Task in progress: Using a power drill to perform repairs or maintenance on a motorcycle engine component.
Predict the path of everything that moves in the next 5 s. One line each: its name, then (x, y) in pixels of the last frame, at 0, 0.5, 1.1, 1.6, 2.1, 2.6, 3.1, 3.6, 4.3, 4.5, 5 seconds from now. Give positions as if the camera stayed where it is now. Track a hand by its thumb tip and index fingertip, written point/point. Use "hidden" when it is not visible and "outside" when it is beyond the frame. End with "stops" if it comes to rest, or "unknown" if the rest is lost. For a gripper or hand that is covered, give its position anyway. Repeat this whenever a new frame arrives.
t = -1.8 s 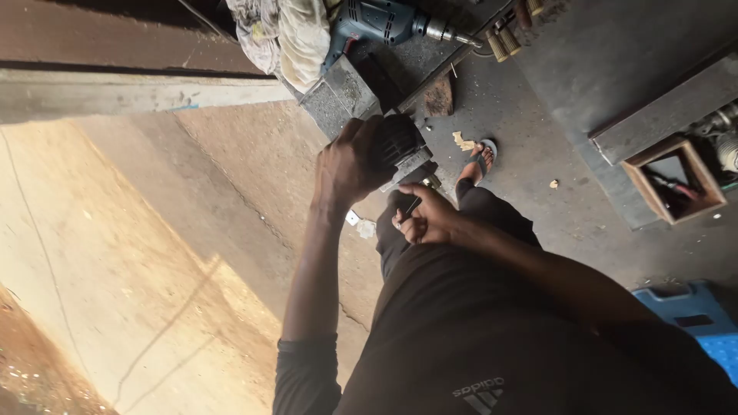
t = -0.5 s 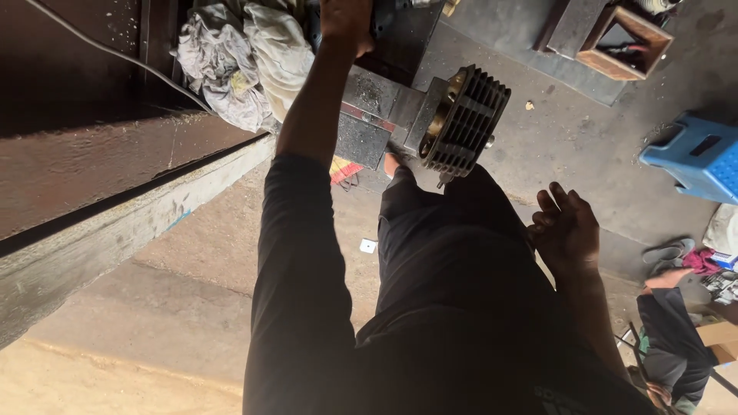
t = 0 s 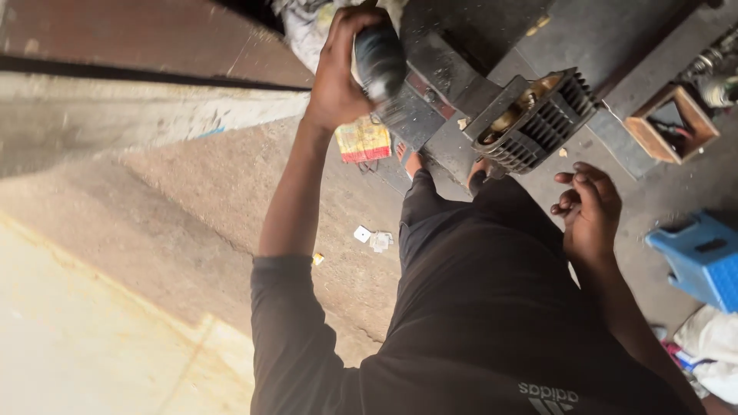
dark teal corded power drill: (378, 55) (412, 230) (564, 303) (590, 270) (643, 235) (652, 233) (612, 223) (598, 235) (595, 230) (593, 227) (598, 219)
left hand: (398, 85)/(377, 18) (421, 226)/(378, 208) (576, 321)/(527, 319) (628, 307)/(574, 276) (695, 263)/(610, 249) (705, 251)/(623, 249) (657, 254)/(590, 245) (638, 270)/(580, 260) (640, 275)/(579, 261) (635, 270)/(574, 255) (642, 261)/(579, 248)
right hand: (579, 179)/(576, 169) (523, 242)/(506, 204) (531, 235)/(517, 252) (578, 229)/(559, 234) (605, 200)/(584, 203) (607, 204)/(593, 211) (572, 194)/(573, 196) (569, 206)/(569, 206) (563, 199)/(565, 199) (560, 198)/(563, 199) (560, 192)/(565, 195)

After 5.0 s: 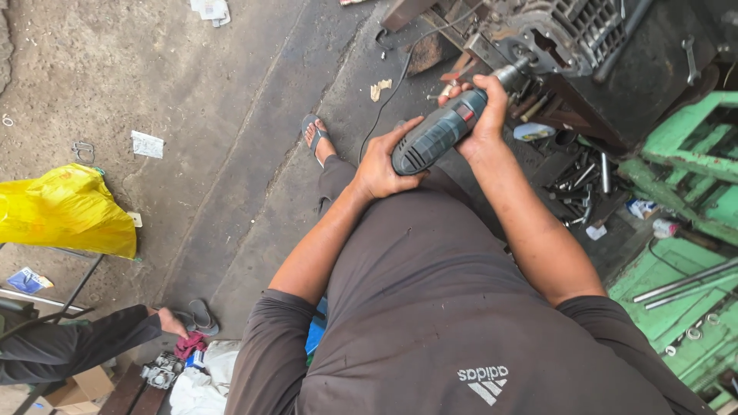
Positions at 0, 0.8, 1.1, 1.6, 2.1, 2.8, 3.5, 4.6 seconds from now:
left hand: (421, 175)/(421, 116) (415, 169)/(419, 106) (402, 170)/(413, 104) (406, 186)/(412, 122) (406, 181)/(409, 118) (406, 177)/(407, 116) (410, 181)/(409, 119) (413, 180)/(408, 117)

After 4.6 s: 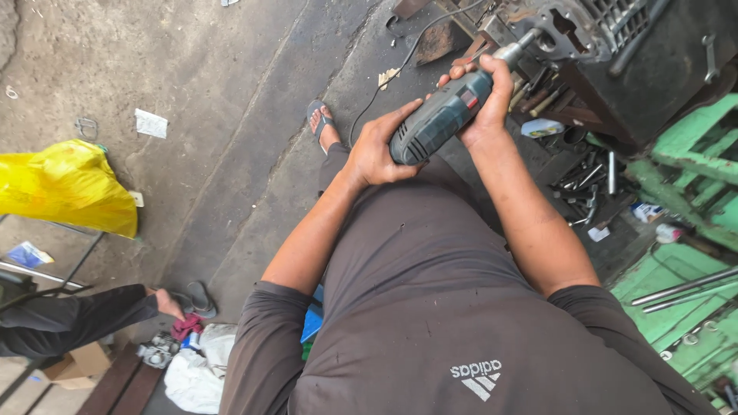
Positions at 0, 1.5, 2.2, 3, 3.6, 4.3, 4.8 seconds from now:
dark teal corded power drill: (445, 115) (482, 162) (483, 156) (488, 157) (491, 158) stops
left hand: (421, 164)/(420, 98) (476, 208)/(448, 158) (479, 209)/(447, 155) (482, 210)/(453, 155) (486, 209)/(456, 157) (490, 212)/(458, 160) (490, 212)/(460, 162)
right hand: (489, 58)/(474, 69) (500, 102)/(494, 115) (499, 97)/(493, 108) (504, 100)/(499, 110) (507, 100)/(501, 111) stops

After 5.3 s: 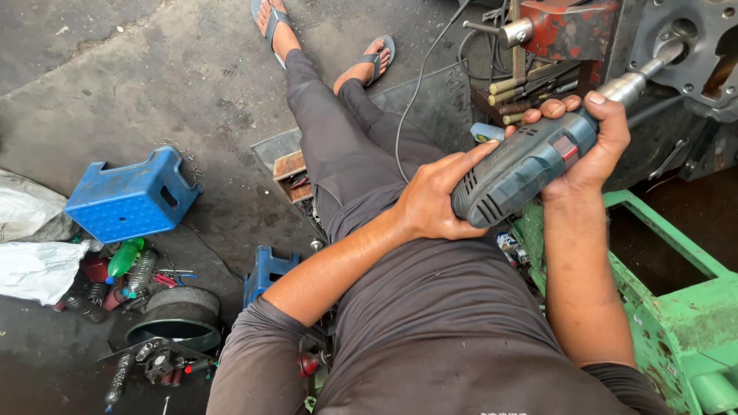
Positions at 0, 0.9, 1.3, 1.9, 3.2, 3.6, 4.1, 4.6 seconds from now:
left hand: (487, 225)/(493, 143) (491, 232)/(497, 151) (494, 227)/(495, 148) (495, 223)/(496, 148) (488, 217)/(491, 145) (489, 214)/(490, 142) (487, 211)/(485, 139) (476, 210)/(483, 137)
right hand: (597, 97)/(576, 108) (599, 104)/(577, 113) (596, 98)/(573, 108) (590, 98)/(569, 108) (581, 96)/(562, 105) (584, 89)/(565, 99) (582, 84)/(562, 92) (601, 91)/(566, 104)

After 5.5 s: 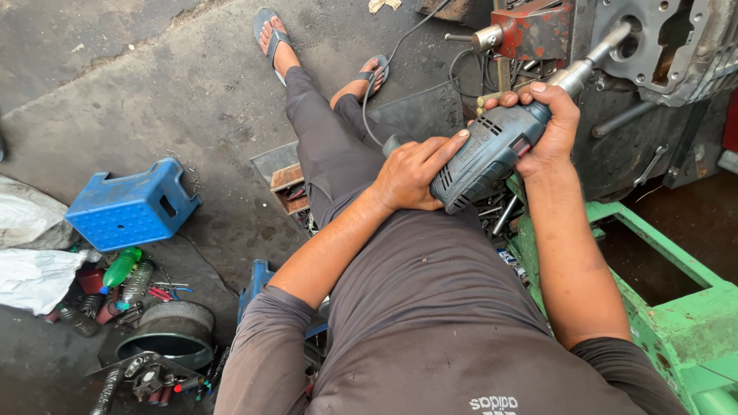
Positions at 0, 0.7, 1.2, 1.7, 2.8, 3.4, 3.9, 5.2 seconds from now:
left hand: (452, 195)/(465, 130) (452, 194)/(465, 130) (456, 198)/(469, 131) (459, 205)/(471, 138) (456, 205)/(469, 136) (457, 206)/(468, 133) (457, 204)/(467, 139) (454, 212)/(467, 132)

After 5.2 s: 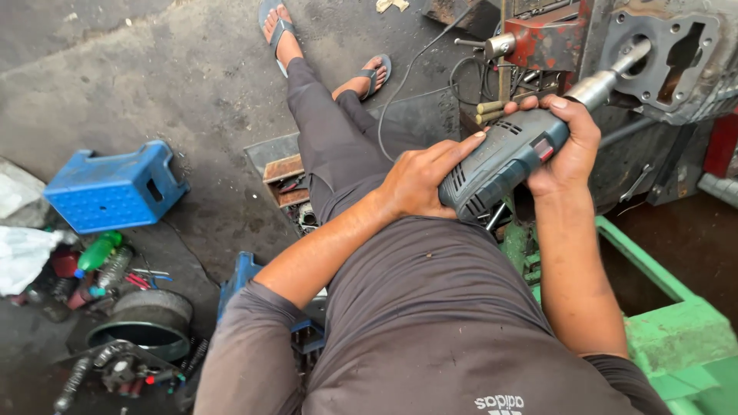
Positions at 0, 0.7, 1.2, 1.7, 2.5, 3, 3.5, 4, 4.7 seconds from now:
dark teal corded power drill: (507, 159) (495, 152) (492, 120) (487, 108) (474, 128) (502, 113) (482, 15) (496, 20) (475, 96)
left hand: (461, 210)/(483, 133) (453, 200)/(473, 127) (446, 172)/(469, 104) (441, 155)/(464, 88) (434, 176)/(454, 113) (462, 163)/(480, 97) unknown
right hand: (559, 102)/(546, 103) (549, 102)/(532, 104) (555, 75)/(535, 78) (550, 63)/(532, 65) (534, 85)/(514, 88) (570, 67)/(547, 72) outside (606, 16)/outside (538, 60)/(510, 55)

